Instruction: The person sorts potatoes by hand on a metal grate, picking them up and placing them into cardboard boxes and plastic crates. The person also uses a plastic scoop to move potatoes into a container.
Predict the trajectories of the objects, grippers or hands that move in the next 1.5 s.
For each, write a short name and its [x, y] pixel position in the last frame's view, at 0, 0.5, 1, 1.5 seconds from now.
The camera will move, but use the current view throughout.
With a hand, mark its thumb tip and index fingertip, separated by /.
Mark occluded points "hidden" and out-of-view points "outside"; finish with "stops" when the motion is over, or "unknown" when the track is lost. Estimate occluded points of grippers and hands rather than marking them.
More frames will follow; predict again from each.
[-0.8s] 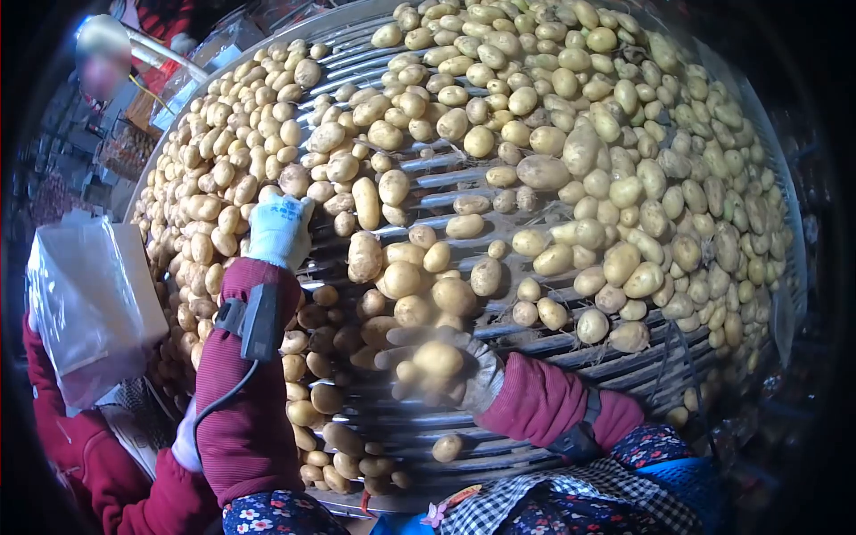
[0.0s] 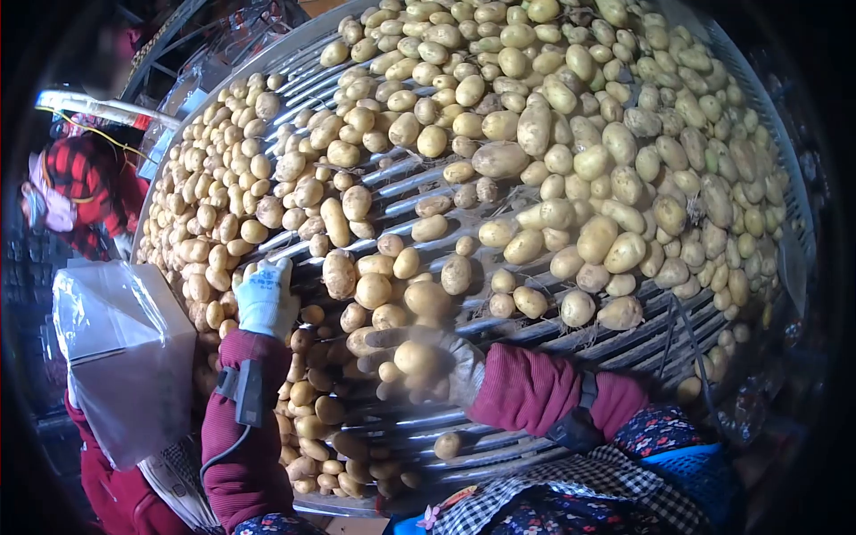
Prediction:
small round potato: [320, 245] [316, 267] [313, 291] [310, 318]
left hand: [287, 295]/[284, 267] [310, 262]/[323, 226] [344, 258]/[337, 226] [318, 349]/[310, 320]

